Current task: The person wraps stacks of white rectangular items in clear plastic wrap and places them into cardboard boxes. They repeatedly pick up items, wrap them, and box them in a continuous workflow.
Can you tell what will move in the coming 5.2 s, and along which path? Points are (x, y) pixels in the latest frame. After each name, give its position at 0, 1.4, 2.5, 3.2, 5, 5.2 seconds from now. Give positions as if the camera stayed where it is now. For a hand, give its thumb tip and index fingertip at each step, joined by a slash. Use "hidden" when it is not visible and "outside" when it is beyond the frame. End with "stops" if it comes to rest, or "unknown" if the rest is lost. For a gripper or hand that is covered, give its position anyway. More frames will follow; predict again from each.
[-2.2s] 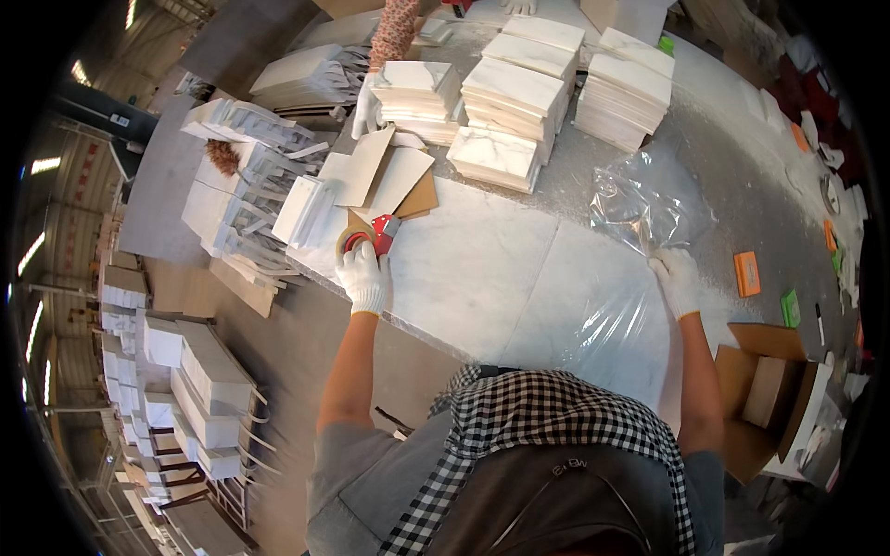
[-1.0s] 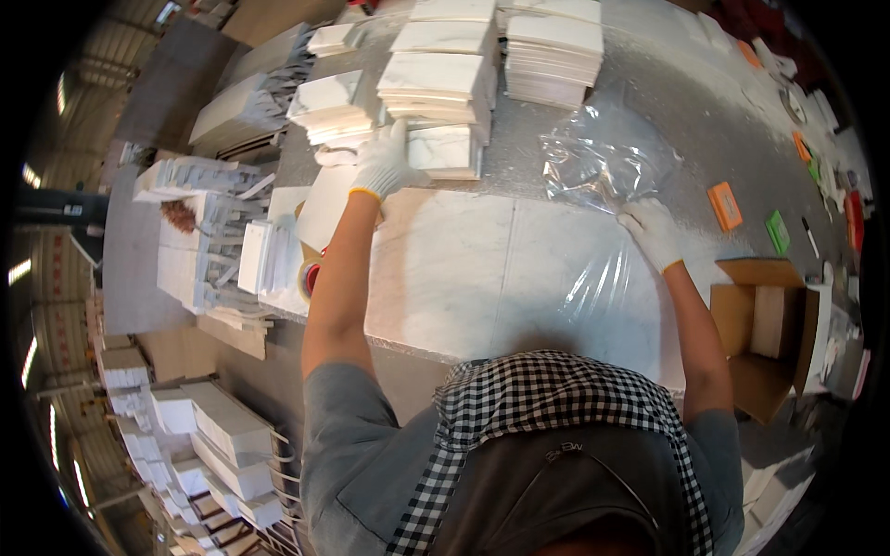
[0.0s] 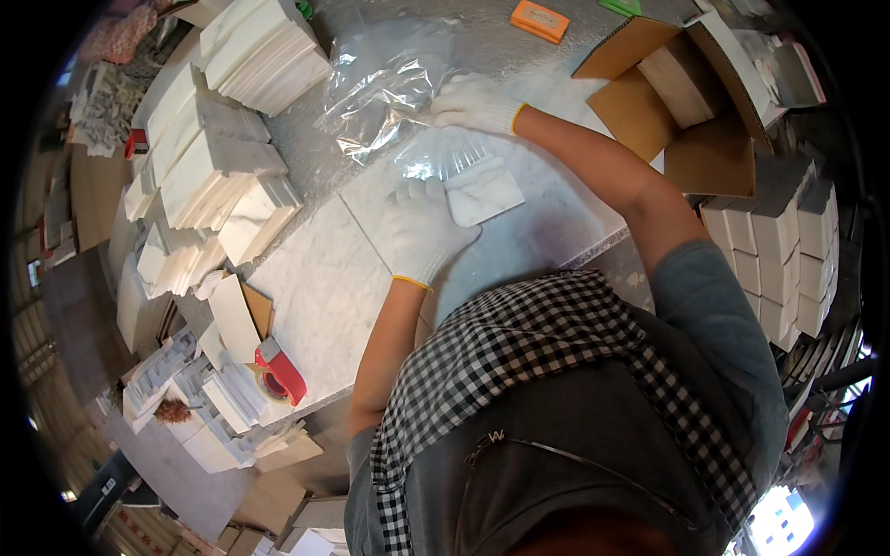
clear plastic wrap sheet: (448, 156) (458, 201) (482, 187) (483, 201) (462, 201) (463, 203)
white marble tile with a gray streak: (252, 217) (252, 217) (252, 217) (252, 217) (262, 203) (287, 201)
left hand: (469, 224)/(432, 191) (378, 204)/(370, 191) (466, 219)/(452, 169) (465, 220)/(442, 166) (275, 238)/(243, 213) (303, 234)/(263, 215)
right hand: (441, 122)/(438, 116) (485, 201)/(493, 191) (502, 198)/(470, 145) (511, 204)/(516, 166) (505, 231)/(491, 206) (506, 232)/(491, 206)

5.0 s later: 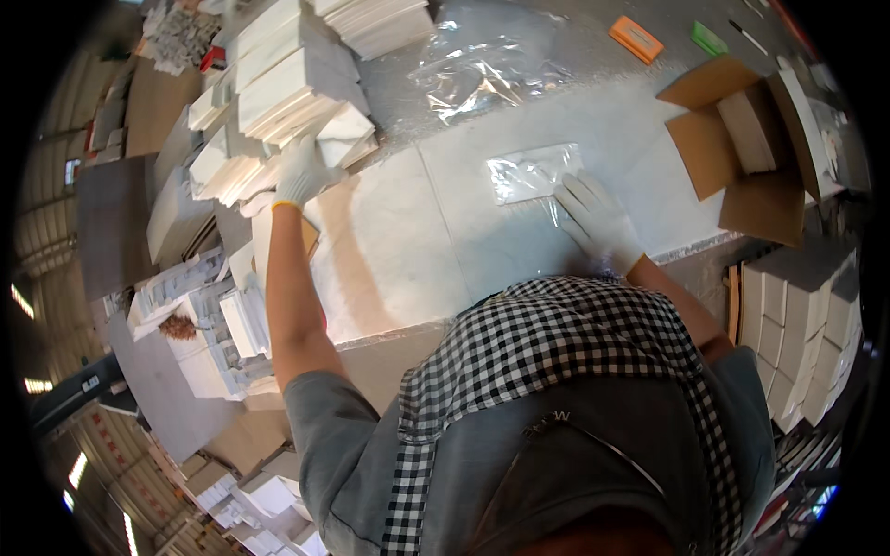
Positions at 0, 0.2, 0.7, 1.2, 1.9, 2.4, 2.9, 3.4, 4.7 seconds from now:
clear plastic wrap sheet: (535, 183) (536, 185) (557, 207) (546, 220) (568, 259) (538, 97) (544, 142) (545, 150) (532, 154)
white marble tile with a gray streak: (338, 135) (365, 138) (548, 164) (546, 167) (544, 166) (546, 174) stops
left hand: (341, 172)/(314, 141) (371, 174)/(336, 146) (533, 199)/(509, 146) (530, 202)/(514, 140) (527, 235)/(533, 198) (514, 160)/(511, 149) (508, 156)/(510, 152) (504, 156)/(505, 155) (344, 184)/(299, 153)
right hand: (569, 223)/(562, 195) (569, 223)/(562, 195) (570, 236)/(567, 207) (593, 293)/(601, 274) (592, 301)/(583, 310) outside (584, 110)/(590, 90) (580, 128)/(585, 105) (556, 126)/(556, 98)

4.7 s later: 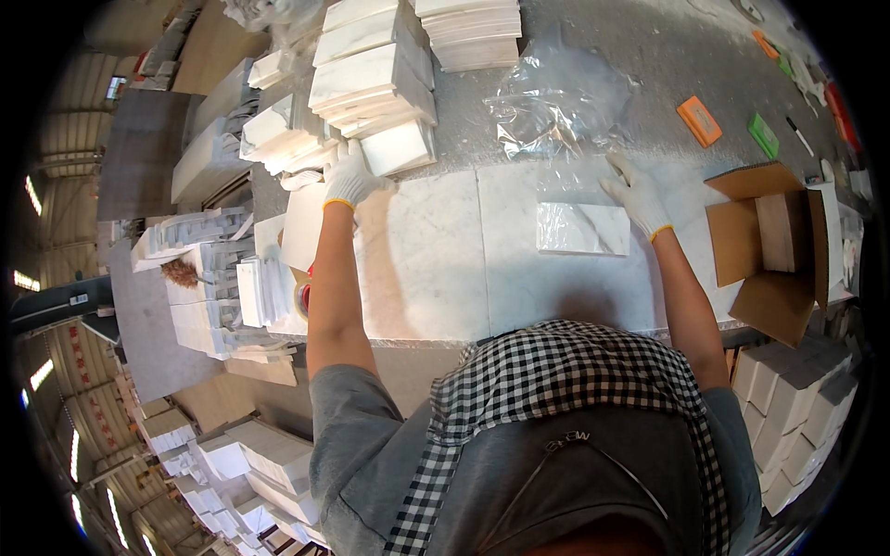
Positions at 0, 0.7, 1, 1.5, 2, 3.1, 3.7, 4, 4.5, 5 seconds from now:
clear plastic wrap sheet: (576, 203) (580, 203) (574, 205) (584, 175) (583, 167) (624, 199) (578, 254) stops
plain white marble tile: (392, 147) (400, 147) (400, 156) (597, 225) (596, 224) (586, 220) stops
left hand: (391, 186)/(353, 143) (400, 186)/(369, 145) (405, 191)/(377, 157) (574, 255)/(558, 195) (580, 245)/(557, 180) (590, 218)/(593, 201) (561, 320)/(564, 315) (498, 225)/(488, 206) (394, 176)/(364, 141) (389, 182)/(367, 143)
right hand: (605, 183)/(610, 155) (609, 185)/(612, 157) (605, 182)/(611, 156) (604, 180)/(605, 153) (604, 173)/(605, 138) (682, 218)/(678, 163) (598, 316)/(585, 308) stops

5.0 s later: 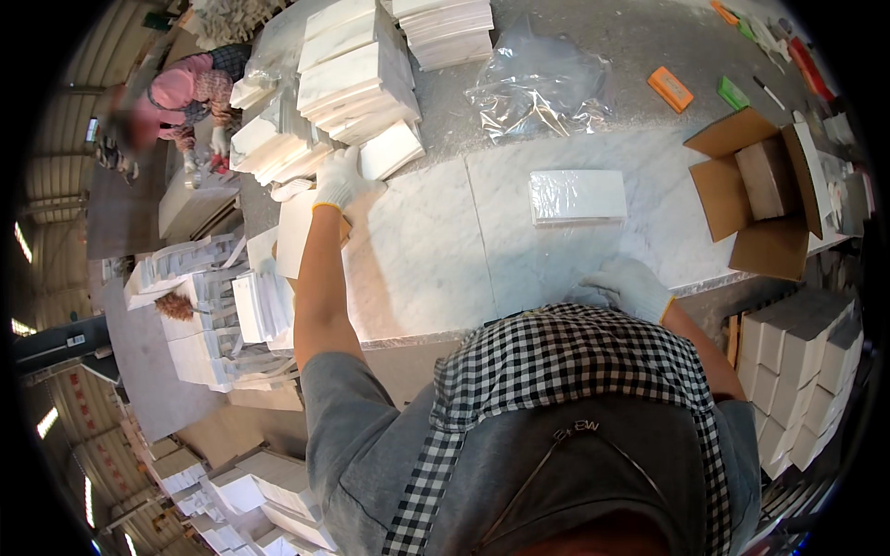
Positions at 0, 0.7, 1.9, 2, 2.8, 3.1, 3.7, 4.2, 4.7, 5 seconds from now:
clear plastic wrap sheet: (578, 229) (574, 229) (573, 248) (588, 229) (574, 172) (576, 179) stops
plain white marble tile: (387, 150) (517, 161) (567, 186) (581, 192) stops
left hand: (379, 184)/(353, 149) (504, 202)/(467, 163) (527, 228)/(528, 173) (538, 251)/(540, 180) (549, 158)/(549, 163) (542, 163)/(543, 169) (536, 155)/(536, 155) (366, 151)/(348, 157) (354, 144)/(353, 147) (350, 147)/(351, 151)
right hand: (600, 287)/(589, 284) (594, 286)/(580, 281) (635, 251)/(615, 242) (644, 230)/(626, 217) (591, 118)/(584, 126) (584, 128)/(587, 142) (602, 150)/(600, 132) stops

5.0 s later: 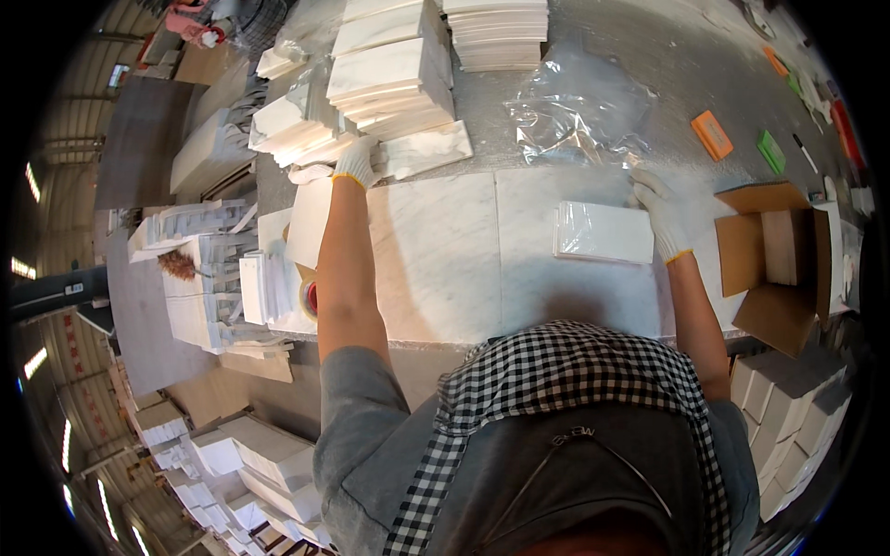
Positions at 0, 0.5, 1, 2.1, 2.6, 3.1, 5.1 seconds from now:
clear plastic wrap sheet: (601, 215) (602, 216) (601, 217) (598, 212) (597, 211) (598, 210) (609, 175)
gray-mottled marble tile: (426, 149) (431, 148) (436, 148) (452, 207) (440, 214) (440, 219) (611, 224)
left hand: (375, 138)/(375, 142) (375, 143)/(376, 147) (404, 145)/(394, 154) (453, 235)/(415, 213) (447, 243)/(420, 207) (443, 249)/(417, 217) (578, 165)/(575, 154)
right hand: (637, 184)/(631, 172) (637, 186)/(631, 174) (639, 186)/(631, 175) (634, 181)/(627, 169) (631, 179)/(627, 166) (632, 180)/(627, 168) (663, 170)/(653, 144)

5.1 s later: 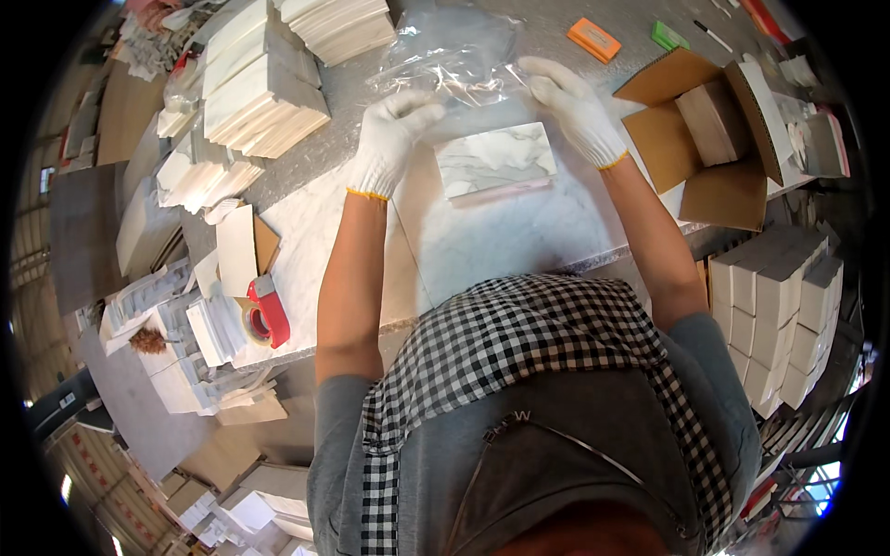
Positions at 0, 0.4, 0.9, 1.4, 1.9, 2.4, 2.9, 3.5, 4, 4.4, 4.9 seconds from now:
clear plastic wrap sheet: (480, 108) (502, 165) (494, 161) (510, 157) (508, 155) (508, 158) (486, 166) (506, 230) (502, 222) (518, 216) (428, 261)
gray-mottled marble tile: (495, 158) (495, 158) (495, 158) (495, 158) (495, 158) (505, 156) (485, 166) (505, 216) hidden hidden hidden
left hand: (442, 110)/(439, 100) (460, 180)/(460, 168) (459, 212)/(468, 197) (501, 198)/(475, 139) (490, 198)/(486, 138) (489, 198)/(491, 151) (460, 164)/(446, 152) (492, 263)/(461, 197) (497, 264)/(456, 188) (510, 253)/(496, 168) (461, 278)/(412, 210)
right hand: (534, 83)/(520, 63) (556, 149)/(539, 146) (558, 175)/(544, 169) (557, 192)/(550, 184) (551, 190)/(546, 180) (567, 169)/(570, 147) (513, 155)/(517, 140) (533, 258)/(535, 183) (525, 256)/(532, 180) (521, 254)/(514, 176) (445, 288)/(382, 226)

